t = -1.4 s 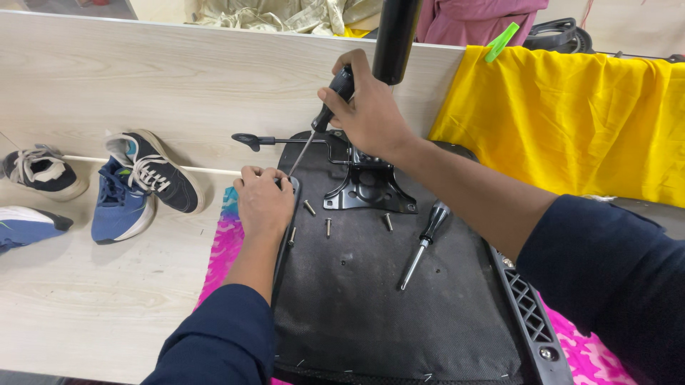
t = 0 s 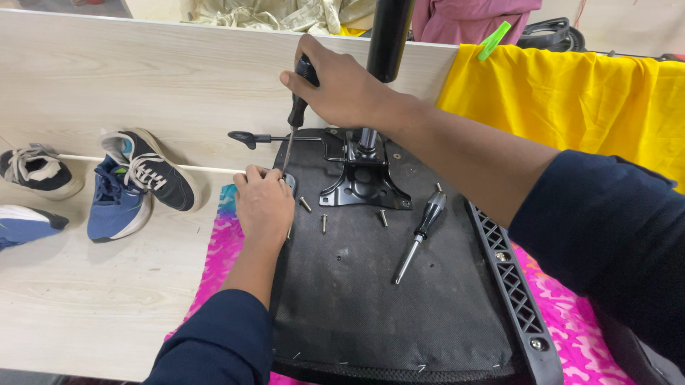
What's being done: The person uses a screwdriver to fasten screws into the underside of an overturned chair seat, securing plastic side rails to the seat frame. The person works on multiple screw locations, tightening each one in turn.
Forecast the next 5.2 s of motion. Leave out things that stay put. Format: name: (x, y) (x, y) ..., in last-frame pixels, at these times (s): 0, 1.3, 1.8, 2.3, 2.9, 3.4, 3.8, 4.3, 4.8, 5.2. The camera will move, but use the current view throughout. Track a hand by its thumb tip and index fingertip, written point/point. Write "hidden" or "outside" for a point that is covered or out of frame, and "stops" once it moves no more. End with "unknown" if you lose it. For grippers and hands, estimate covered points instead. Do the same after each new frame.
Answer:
screwdriver with black ribbed handle: (299, 110) (296, 123) (300, 125) (301, 142) (292, 149) (294, 141) (290, 146) (257, 151) (250, 149) (283, 143)
left hand: (284, 182)/(281, 178) (287, 165)/(295, 151) (284, 190)/(289, 183) (271, 223)/(272, 214) (267, 244)/(262, 235) (257, 246)/(257, 235) (261, 246)/(266, 237) (262, 246)/(264, 237) (268, 236)/(268, 229) (270, 238)/(266, 232)
right hand: (281, 77)/(304, 67) (289, 102)/(285, 59) (295, 99)/(293, 59) (299, 125)/(319, 86) (271, 164)/(271, 157) (275, 155)/(275, 155) (271, 161)/(271, 154) (240, 183)/(252, 183) (235, 180)/(242, 183) (266, 166)/(263, 166)

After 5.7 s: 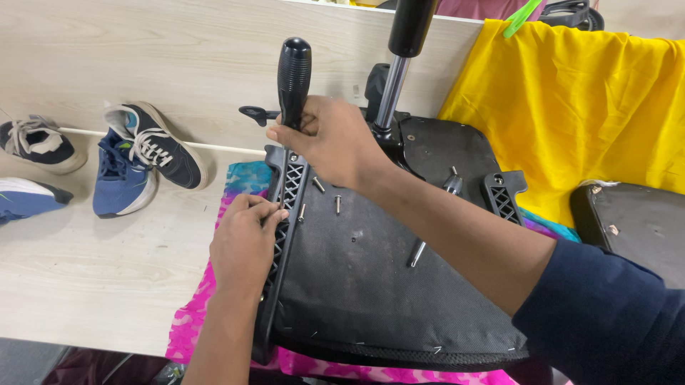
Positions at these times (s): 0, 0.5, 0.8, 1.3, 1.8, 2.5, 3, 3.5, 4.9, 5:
screwdriver with black ribbed handle: (291, 109) (285, 116) (303, 113) (299, 112) (261, 115) (275, 116) (272, 111) (282, 122) (287, 116) (286, 115)
right hand: (270, 134)/(288, 139) (270, 143)/(267, 131) (279, 129)/(290, 150) (276, 140)/(308, 144) (253, 144)/(248, 128) (252, 129)/(270, 142) (266, 135)/(269, 123) (264, 148)/(285, 155) (267, 137)/(282, 127) (263, 134)/(280, 125)

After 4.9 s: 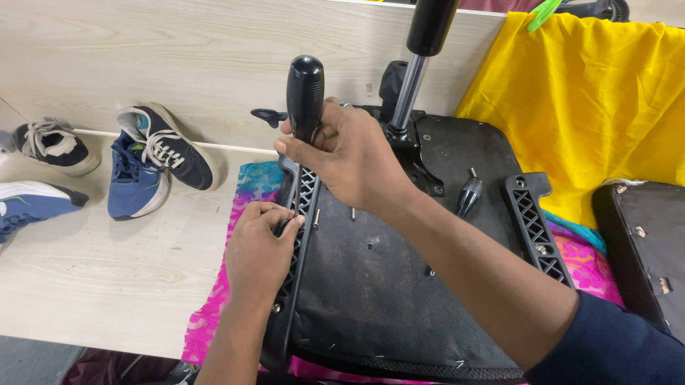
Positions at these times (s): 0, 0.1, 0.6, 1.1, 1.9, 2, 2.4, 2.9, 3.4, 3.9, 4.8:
screwdriver with black ribbed handle: (303, 125) (303, 124) (301, 123) (300, 121) (310, 124) (308, 125) (299, 125) (303, 126) (312, 122) (325, 122) (338, 119)
left hand: (299, 219)/(291, 219) (299, 219)/(290, 218) (300, 220)/(294, 215) (302, 215)/(294, 215) (304, 218)/(300, 212) (305, 218)/(299, 211) (305, 218)/(300, 212) (307, 212)/(300, 198) (306, 207)/(299, 207) (305, 207)/(300, 207) (307, 216)/(306, 198)
right hand: (283, 148)/(297, 136) (279, 145)/(296, 134) (281, 148)/(291, 135) (279, 146)/(287, 142) (284, 143)/(300, 135) (290, 149)/(310, 143) (283, 145)/(291, 130) (285, 149)/(299, 145) (293, 138)/(307, 132) (303, 140)/(324, 130) (317, 134)/(337, 132)

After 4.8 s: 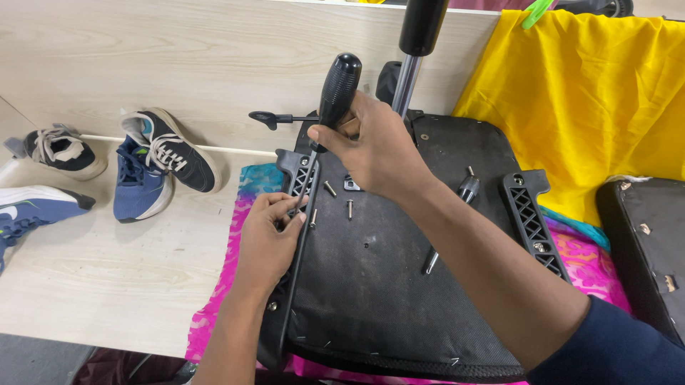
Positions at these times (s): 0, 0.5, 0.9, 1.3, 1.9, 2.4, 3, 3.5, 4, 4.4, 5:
screwdriver with black ribbed handle: (330, 118) (332, 120) (315, 123) (308, 124) (291, 135) (301, 132) (314, 130) (303, 129) (308, 128) stops
left hand: (304, 214)/(303, 196) (281, 217)/(291, 211) (290, 216)/(296, 212) (298, 219)/(298, 217) (296, 216)/(295, 214) (298, 214)/(294, 216) (299, 213)/(295, 213) (300, 213)/(296, 215) (304, 212)/(295, 215) (301, 208)/(296, 209) (300, 207)/(296, 210)
right hand: (310, 132)/(329, 130) (311, 129)/(334, 133) (296, 139)/(314, 130) (291, 141)/(310, 134) (279, 156)/(293, 131) (287, 152)/(301, 138) (293, 149)/(315, 144) (291, 151)/(305, 138) (291, 145)/(312, 143) (291, 144)/(311, 139) (297, 141)/(308, 126)

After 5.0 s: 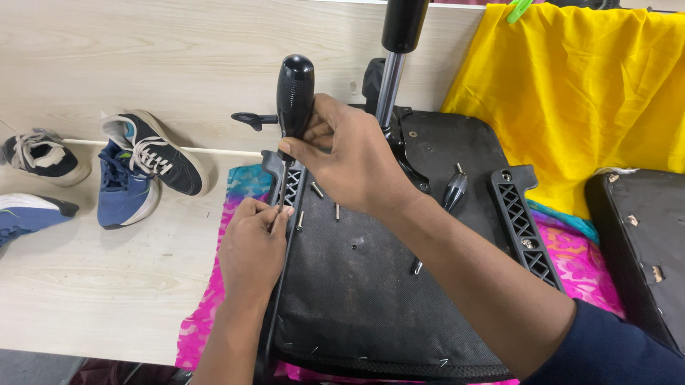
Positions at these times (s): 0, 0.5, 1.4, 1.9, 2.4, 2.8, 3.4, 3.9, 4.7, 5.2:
screwdriver with black ribbed handle: (292, 125) (294, 125) (296, 128) (276, 129) (285, 128) (284, 123) (283, 121) (295, 127) (277, 126) (275, 122)
left hand: (288, 209)/(284, 212) (288, 209)/(284, 214) (287, 210)/(284, 216) (285, 209)/(281, 218) (285, 210)/(281, 222) (287, 212)/(282, 222) (286, 211)/(282, 225) (287, 210)/(281, 223) stops
right hand: (280, 142)/(290, 126) (278, 143)/(295, 134) (275, 149)/(296, 139) (265, 149)/(273, 132) (262, 147)/(281, 138) (269, 146)/(280, 130) (263, 144)/(273, 138) (260, 159)/(275, 145) (257, 156)/(272, 146) (265, 146)/(269, 130)

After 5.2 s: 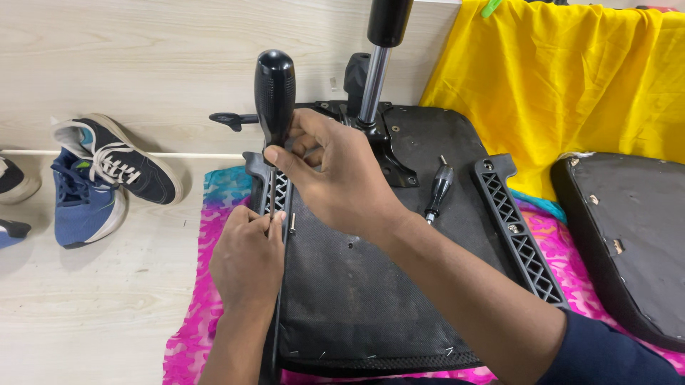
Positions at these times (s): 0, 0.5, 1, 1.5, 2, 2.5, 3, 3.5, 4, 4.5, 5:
screwdriver with black ribbed handle: (274, 126) (274, 129) (279, 135) (270, 130) (277, 129) (280, 129) (284, 137) (295, 135) (284, 136) (289, 136) (289, 132)
right hand: (266, 152)/(268, 134) (262, 159)/(276, 154) (254, 168)/(262, 154) (261, 165)/(271, 144) (267, 162)/(269, 137) (269, 153)/(267, 132) (281, 161)/(264, 123) (270, 154)/(277, 132) (268, 162)/(280, 142) (273, 164)/(284, 148) (274, 156)/(279, 137)

